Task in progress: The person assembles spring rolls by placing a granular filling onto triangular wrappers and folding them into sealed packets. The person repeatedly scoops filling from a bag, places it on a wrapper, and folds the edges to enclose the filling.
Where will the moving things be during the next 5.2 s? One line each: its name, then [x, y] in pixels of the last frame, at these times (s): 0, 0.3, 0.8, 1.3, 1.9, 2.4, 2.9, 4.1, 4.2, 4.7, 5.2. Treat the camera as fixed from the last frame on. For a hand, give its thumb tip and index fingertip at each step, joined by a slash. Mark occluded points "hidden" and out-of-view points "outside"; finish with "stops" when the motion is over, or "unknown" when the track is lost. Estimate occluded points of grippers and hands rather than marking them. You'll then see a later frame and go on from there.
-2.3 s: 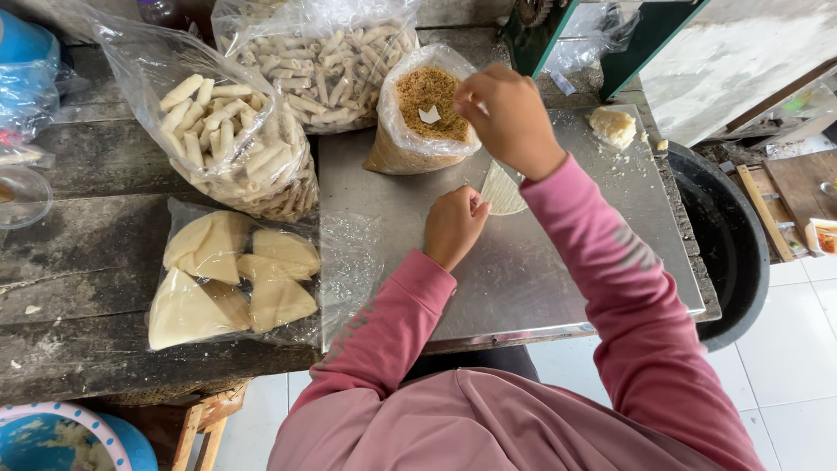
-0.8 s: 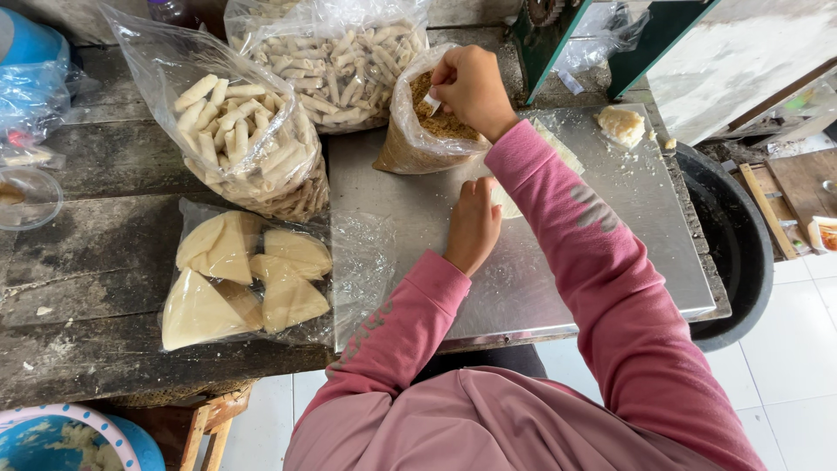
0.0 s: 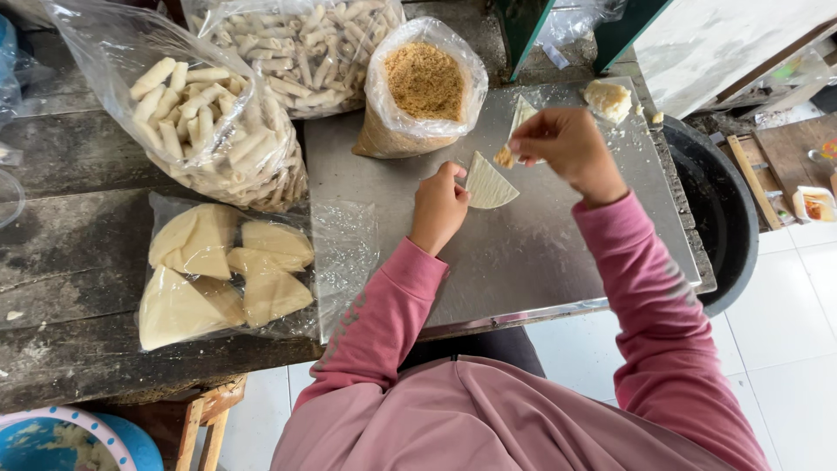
small white plastic scoop: [505, 156] [487, 190] [491, 154] [495, 113] [419, 92] stops
left hand: [467, 191]/[462, 174] [466, 191]/[462, 175] [467, 193]/[463, 177] [472, 189]/[467, 178] [476, 195]/[472, 178] [477, 195]/[476, 177] [478, 195]/[475, 176] [479, 203]/[474, 201] [480, 205]/[470, 202] [486, 212]/[470, 205] [480, 200]/[479, 202]
right hand: [515, 143]/[516, 138] [492, 178]/[493, 175] [507, 191]/[499, 184] [514, 103]/[523, 99] [510, 194]/[522, 186] [511, 196]/[521, 193] [514, 192]/[518, 192] [490, 218]/[487, 207] [492, 210]/[487, 206] [484, 203]/[489, 196] [488, 205]/[490, 198]

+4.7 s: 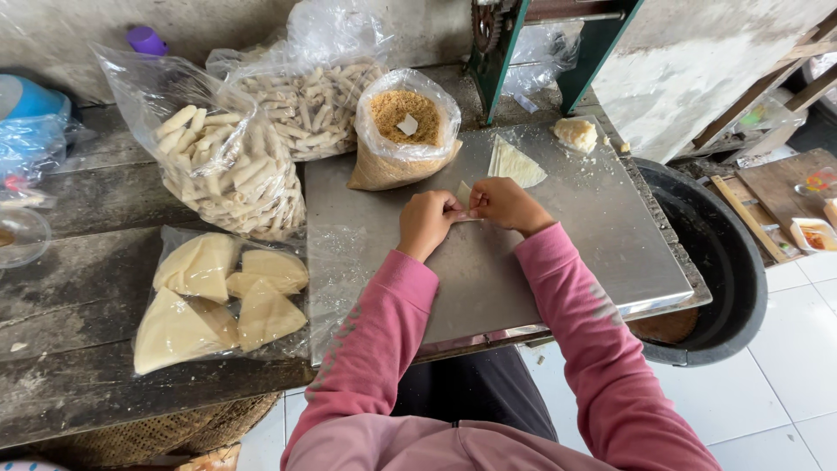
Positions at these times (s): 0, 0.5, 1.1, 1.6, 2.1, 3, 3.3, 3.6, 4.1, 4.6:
triangular spring roll wrapper: [464, 203] [466, 195] [465, 195] [465, 197] [465, 196] [461, 185] [465, 181] [470, 179] [412, 130] hidden
left hand: [472, 215]/[457, 211] [466, 208]/[464, 209] [465, 203]/[461, 202] [465, 205]/[458, 200] [463, 201]/[458, 197] [452, 201]/[456, 183] [451, 203]/[457, 173] [459, 186]/[456, 180] [404, 154]/[397, 152] [366, 132]/[354, 107]
right hand: [472, 214]/[476, 207] [475, 212]/[476, 206] [474, 210]/[476, 202] [473, 209]/[476, 199] [472, 203]/[473, 192] [484, 199]/[462, 170] [493, 199]/[464, 176] [500, 189]/[472, 155] [518, 175]/[501, 150] [506, 180]/[508, 166]

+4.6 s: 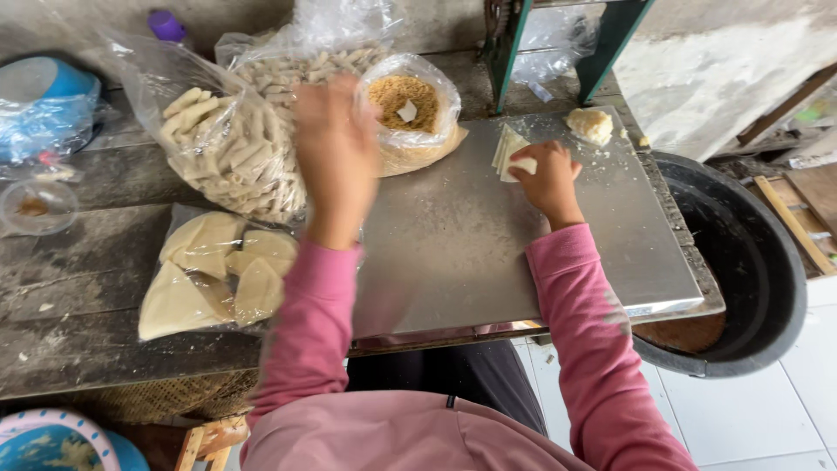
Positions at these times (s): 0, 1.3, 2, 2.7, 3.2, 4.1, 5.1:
small white plastic scoop: [407, 113] [407, 113] [407, 113] [407, 113] [407, 113] [407, 113] [398, 87]
triangular spring roll wrapper: [517, 153] [511, 152] [524, 151] [504, 150] [517, 153] [463, 196] [456, 205]
left hand: [364, 118]/[352, 93] [497, 152]/[498, 158] [454, 169]/[454, 169] [455, 173]/[454, 173] [454, 173]/[454, 176] [446, 202]/[446, 191] [445, 201]/[444, 193]
right hand: [514, 172]/[517, 159] [521, 151]/[522, 144] [481, 166]/[484, 163] [489, 159]/[495, 158] [529, 135]/[530, 135] [410, 104]/[421, 98] [394, 75]/[391, 70]

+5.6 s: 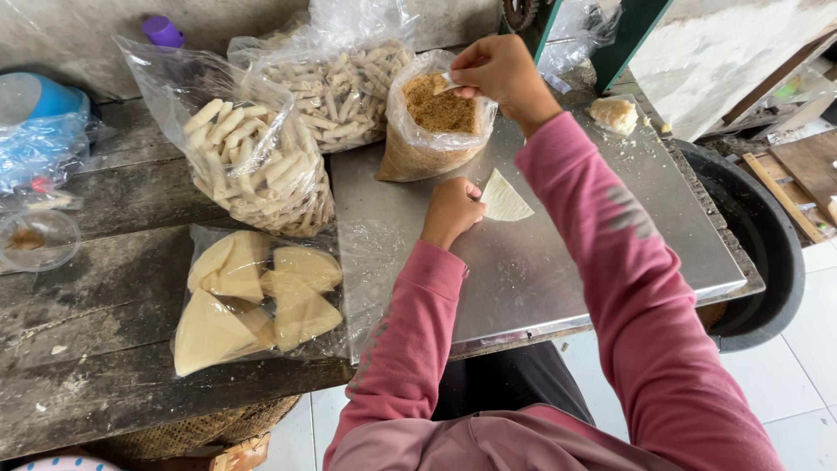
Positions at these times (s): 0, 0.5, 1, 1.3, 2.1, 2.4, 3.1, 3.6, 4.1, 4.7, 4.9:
small white plastic scoop: [446, 82] [514, 191] [503, 205] [486, 186] [429, 119] stops
left hand: [482, 205]/[477, 196] [484, 213]/[478, 209] [483, 210]/[480, 209] [484, 210]/[480, 208] [487, 210]/[480, 200] [493, 209]/[482, 199] [493, 207]/[482, 197] [493, 218]/[492, 214] [498, 207]/[493, 204] [498, 211]/[490, 205] [501, 201]/[489, 197]
right hand: [454, 73]/[455, 68] [526, 182]/[523, 178] [508, 197]/[503, 193] [524, 202]/[512, 199] [507, 122]/[508, 115] [528, 208]/[540, 203] [508, 218]/[507, 205] [505, 229]/[503, 214] [505, 209]/[502, 206] [510, 212]/[512, 207] [506, 200]/[514, 197]

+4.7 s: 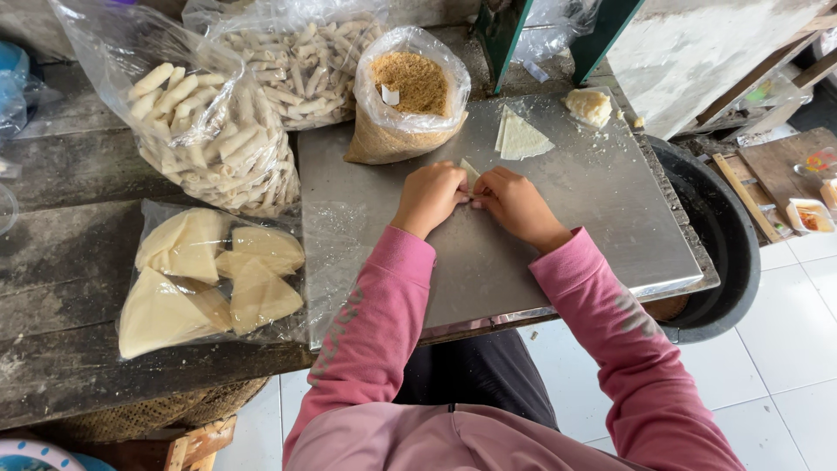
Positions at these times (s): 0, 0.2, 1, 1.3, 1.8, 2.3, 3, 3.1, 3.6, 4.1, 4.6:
triangular spring roll wrapper: [469, 178] [469, 177] [464, 177] [464, 175] [466, 176] [469, 182] [467, 167] [468, 167] [294, 36] hidden hidden
left hand: [467, 197]/[459, 190] [470, 187]/[459, 183] [464, 175]/[457, 176] [461, 178]/[456, 181] [464, 177]/[459, 177] [459, 175]/[453, 171] [457, 178]/[454, 170] [462, 176]/[454, 172] [292, 73]/[281, 85] [406, 123]/[407, 127] [495, 147]/[493, 145]
right hand: [479, 198]/[481, 193] [476, 186]/[484, 183] [471, 182]/[476, 173] [473, 182]/[476, 175] [473, 181]/[475, 172] [490, 188]/[470, 180] [497, 184]/[466, 145] [502, 181]/[472, 141] [530, 159]/[508, 129] [505, 164]/[504, 147] [521, 140]/[524, 136]

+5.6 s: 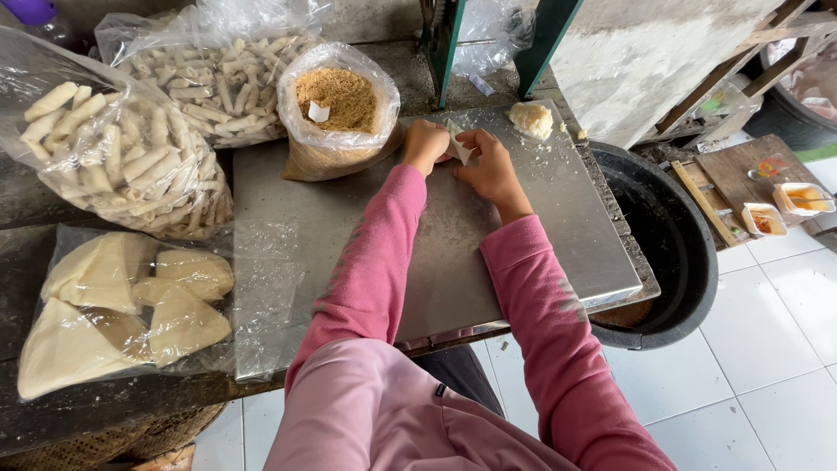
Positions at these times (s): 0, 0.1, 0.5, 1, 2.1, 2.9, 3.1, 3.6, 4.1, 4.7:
small white plastic scoop: [318, 113] [318, 113] [318, 113] [318, 113] [318, 113] [325, 93] [327, 88] [331, 76] [327, 96] [356, 95]
triangular spring roll wrapper: [459, 145] [460, 148] [463, 146] [523, 133] [436, 216] stops
triangular spring roll wrapper: hidden hidden [449, 145] [465, 137] [405, 235] stops
left hand: [447, 133]/[450, 132] [446, 134]/[449, 128] [451, 127]/[451, 132] [458, 132]/[451, 110] [392, 226]/[375, 195] [388, 225]/[372, 197] [387, 225]/[372, 197] [384, 229]/[371, 200] [383, 229]/[370, 201] [377, 235]/[369, 206]
right hand: [458, 171]/[461, 139] [463, 170]/[460, 138] [477, 137]/[474, 135] [534, 117]/[525, 121] [429, 143]/[430, 140] [322, 114]/[315, 102] [322, 114]/[315, 100] [338, 58]/[336, 51] [335, 86]/[335, 82] [365, 83]/[368, 77]

